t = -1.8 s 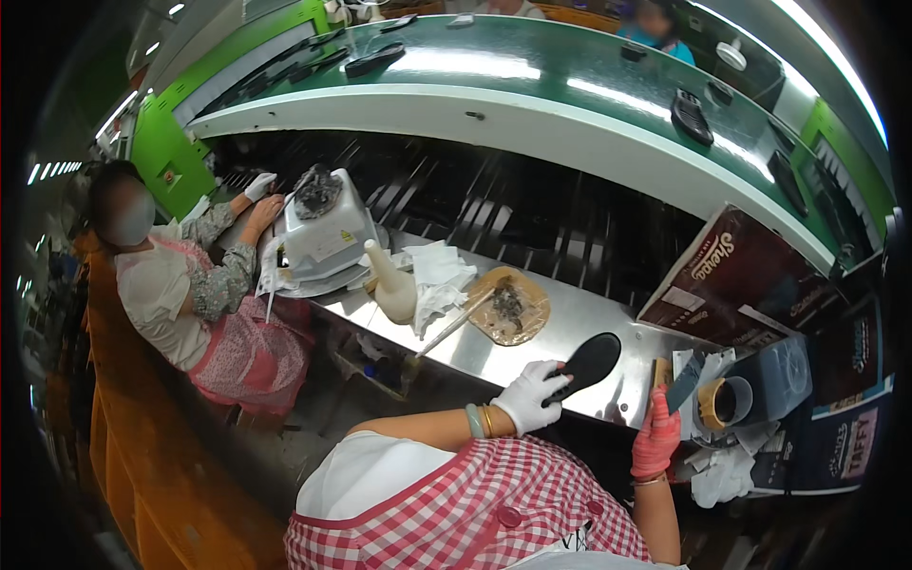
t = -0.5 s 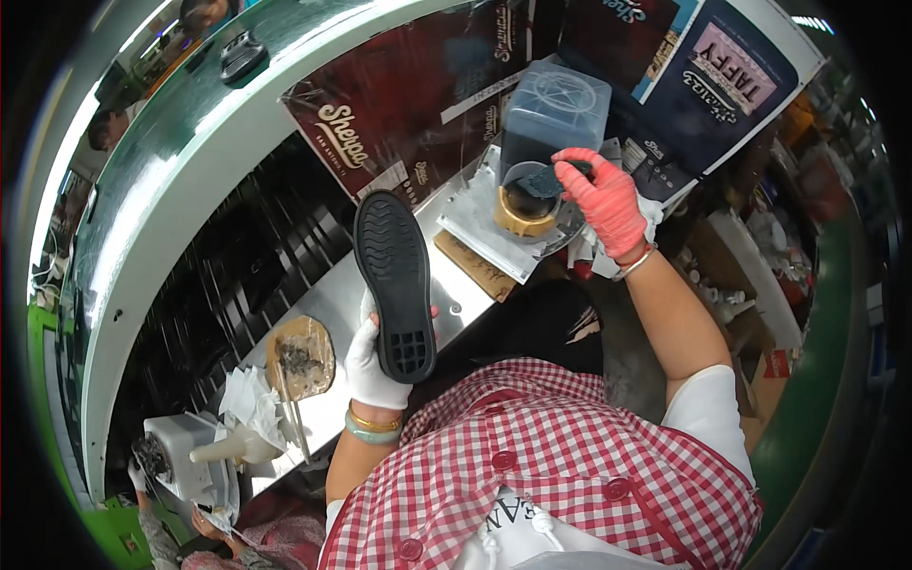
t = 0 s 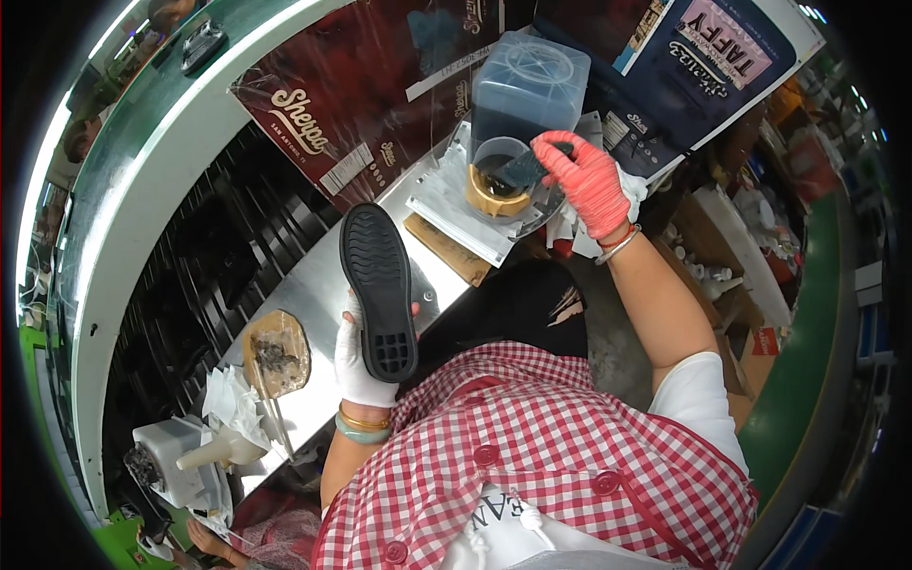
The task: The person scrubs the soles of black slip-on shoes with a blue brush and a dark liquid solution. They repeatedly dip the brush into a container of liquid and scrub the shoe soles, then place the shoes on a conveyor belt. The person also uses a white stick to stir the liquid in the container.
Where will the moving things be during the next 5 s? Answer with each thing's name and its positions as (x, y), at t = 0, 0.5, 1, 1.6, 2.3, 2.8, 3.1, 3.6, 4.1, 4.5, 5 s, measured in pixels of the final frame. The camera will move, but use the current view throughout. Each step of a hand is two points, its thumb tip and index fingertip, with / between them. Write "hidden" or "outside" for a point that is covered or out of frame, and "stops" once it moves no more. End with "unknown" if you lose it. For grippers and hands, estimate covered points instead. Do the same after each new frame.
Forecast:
black rubber shoe sole: (379, 291) (379, 294) (386, 295) (374, 291) (411, 301) (436, 348) (436, 354) (440, 353) (362, 307) (389, 304) (372, 297)
flat blue brush: (527, 168) (521, 189) (416, 275) (415, 328) (422, 352) (403, 357) (389, 363) (435, 345) (521, 173) (530, 174) (418, 303)
left hand: (343, 312)/(362, 277) (333, 315)/(367, 280) (325, 324)/(384, 287) (344, 324)/(376, 278) (342, 306)/(406, 276) (368, 295)/(446, 301) (388, 302)/(446, 320) (380, 307)/(442, 330) (319, 345)/(345, 312) (359, 339)/(394, 320) (348, 343)/(384, 313)
right hand: (542, 145)/(536, 142) (555, 163)/(544, 165) (434, 245)/(427, 243) (427, 305)/(418, 303) (429, 332)/(420, 325) (391, 338)/(394, 339) (373, 350)/(379, 347) (442, 325)/(441, 327) (534, 157)/(530, 152) (540, 150)/(534, 153) (434, 269)/(421, 273)

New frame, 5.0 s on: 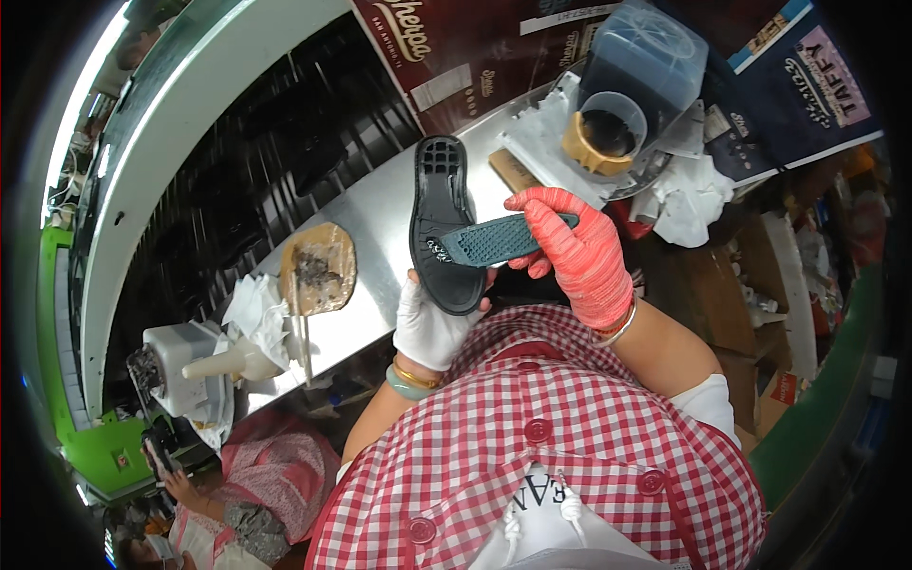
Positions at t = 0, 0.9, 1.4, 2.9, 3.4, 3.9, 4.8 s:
black rubber shoe sole: (445, 225) (452, 236) (452, 228) (432, 280) stops
flat blue brush: (504, 238) (499, 188) (489, 238) (386, 285) (405, 269) (444, 246) (441, 280)
left hand: (407, 269)/(453, 245) (417, 294)/(463, 257) (413, 283)/(464, 250) (366, 260)/(409, 276) (369, 246)/(405, 273) (371, 241)/(403, 272) (368, 259)/(412, 279)
right hand: (534, 204)/(513, 206) (528, 165)/(510, 164) (515, 206)/(499, 212) (372, 263)/(379, 267) (393, 249)/(397, 250) (434, 228)/(437, 229) (478, 300)/(460, 280)

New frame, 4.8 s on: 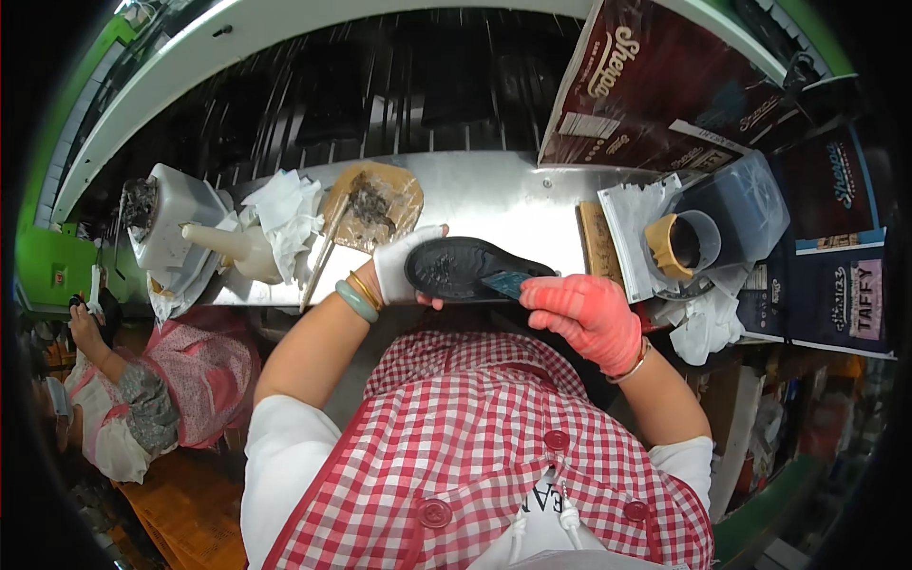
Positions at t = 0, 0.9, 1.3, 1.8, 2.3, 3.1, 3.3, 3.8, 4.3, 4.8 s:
black rubber shoe sole: (477, 272) outside stops
flat blue brush: (516, 286) (623, 226) (570, 206) (562, 211) (553, 217) (546, 220) stops
left hand: (440, 225)/(467, 267) outside (486, 261)/(497, 247) (506, 270)/(515, 255) (468, 135)/(465, 127) (457, 97)/(452, 94) (451, 98)/(451, 88) (461, 92)/(460, 86) (467, 94)/(467, 90) (467, 88)/(459, 93)
right hand: (538, 320)/(534, 296) (626, 282)/(642, 255) (575, 253)/(582, 226) (556, 251)/(553, 227) (531, 259)/(528, 241) (530, 266)/(521, 240) (531, 269)/(521, 240) (531, 268)/(522, 239) (527, 260)/(522, 239) (528, 262)/(520, 240)

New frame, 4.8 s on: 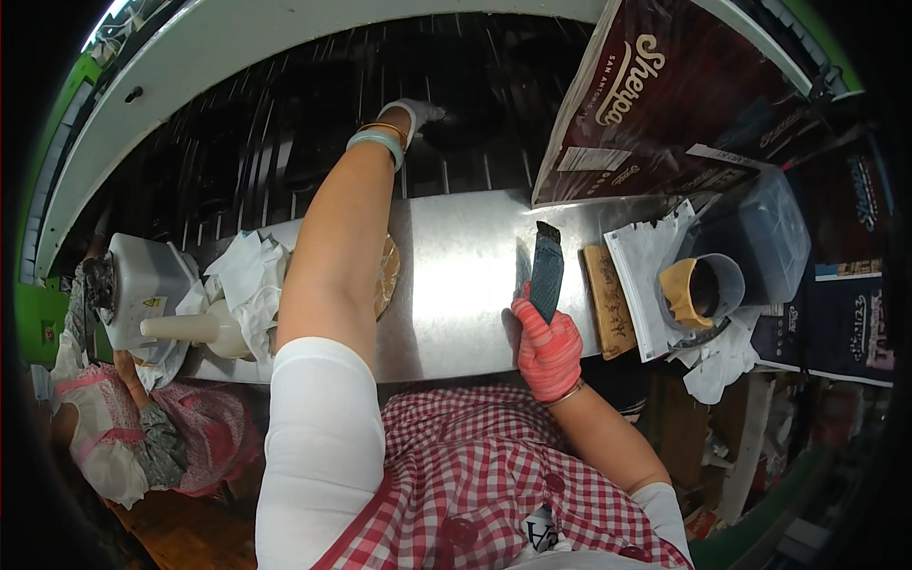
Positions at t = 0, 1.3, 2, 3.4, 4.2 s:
black rubber shoe sole: (142, 36) (142, 36) (142, 36) (191, 5) outside
flat blue brush: (544, 275) (546, 277) (543, 267) (560, 270) (552, 255)
left hand: (442, 112)/(433, 117) (462, 115)/(446, 121) (304, 0)/outside outside/(167, 6) (201, 0)/outside
right hand: (526, 322)/(516, 302) (532, 324)/(518, 305) (532, 315)/(519, 296) (544, 313)/(535, 296) (537, 294)/(530, 276)

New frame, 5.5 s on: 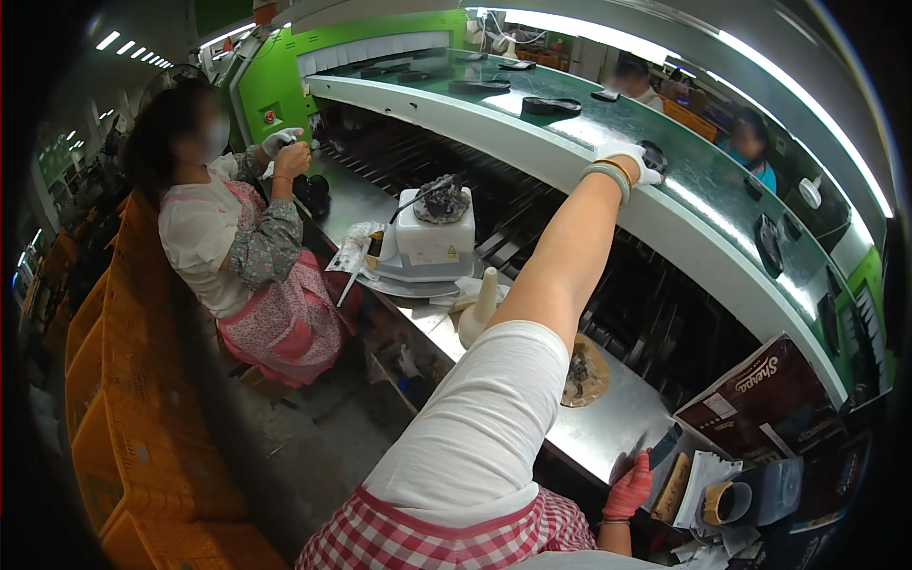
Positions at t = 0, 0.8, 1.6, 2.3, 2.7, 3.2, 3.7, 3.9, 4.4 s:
black rubber shoe sole: (650, 157) (655, 159) (648, 420) (619, 449) (627, 447) (663, 449) (664, 458) (663, 459) (657, 467)
flat blue brush: (663, 447) (660, 449) (687, 480) (725, 504) (720, 496) (738, 509) (736, 518) (735, 517) (741, 511)
left hand: (658, 179)/(639, 156) (658, 174)/(639, 161) (597, 448)/(613, 410) (601, 436)/(616, 456) (617, 446)/(627, 453) (641, 447)/(654, 447) (639, 443)/(652, 458) (638, 441)/(650, 461) (633, 453)/(643, 467)
right hand: (638, 465)/(642, 452) (636, 467)/(639, 456) (657, 509)/(676, 491) (729, 527)/(735, 514) (735, 518)/(737, 506) (755, 518)/(755, 512) (751, 528)/(752, 522) (752, 527)/(753, 521) (755, 511)/(752, 507)

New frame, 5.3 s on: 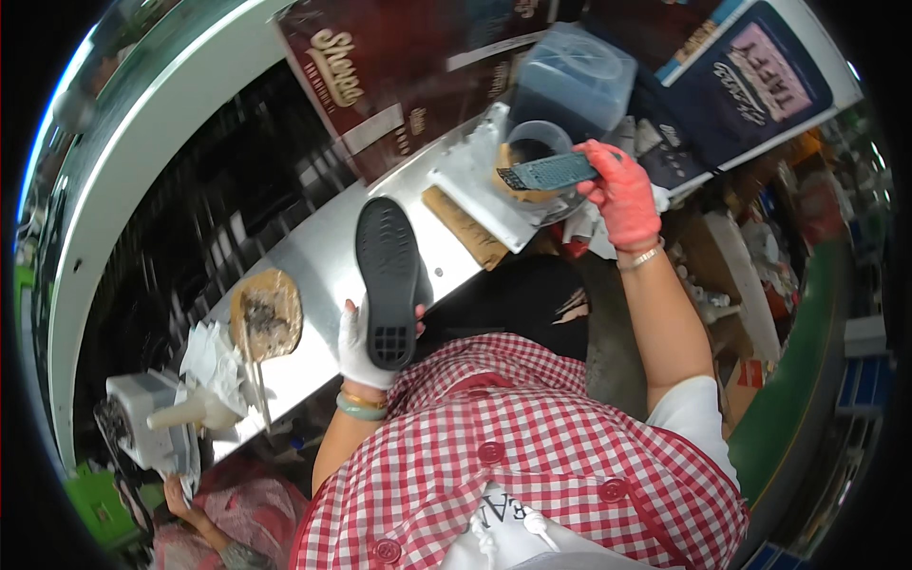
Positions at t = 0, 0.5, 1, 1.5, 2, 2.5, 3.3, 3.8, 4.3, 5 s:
black rubber shoe sole: (388, 282) (384, 276) (387, 264) (385, 261) (416, 282) (428, 332) (431, 336) (324, 267) (380, 292) (388, 253)
flat blue brush: (551, 172) (423, 268) (421, 290) (420, 321) (421, 336) (399, 344) (432, 330) (566, 162) (561, 165) (431, 283)
left hand: (342, 301)/(391, 284) (325, 300)/(393, 274) (327, 291)/(388, 263) (331, 289)/(383, 254) (346, 279)/(420, 267) (363, 271)/(444, 297) (368, 267)/(436, 313) (288, 288)/(318, 255) (344, 323)/(379, 306) (353, 307)/(406, 272)
right hand: (592, 147)/(577, 152) (452, 235)/(439, 235) (439, 265)/(431, 265) (434, 301)/(427, 293) (433, 325)/(422, 310) (395, 318)/(397, 322) (448, 312)/(437, 316) (591, 146)/(578, 143) (587, 141)/(576, 145) (457, 259)/(442, 257)

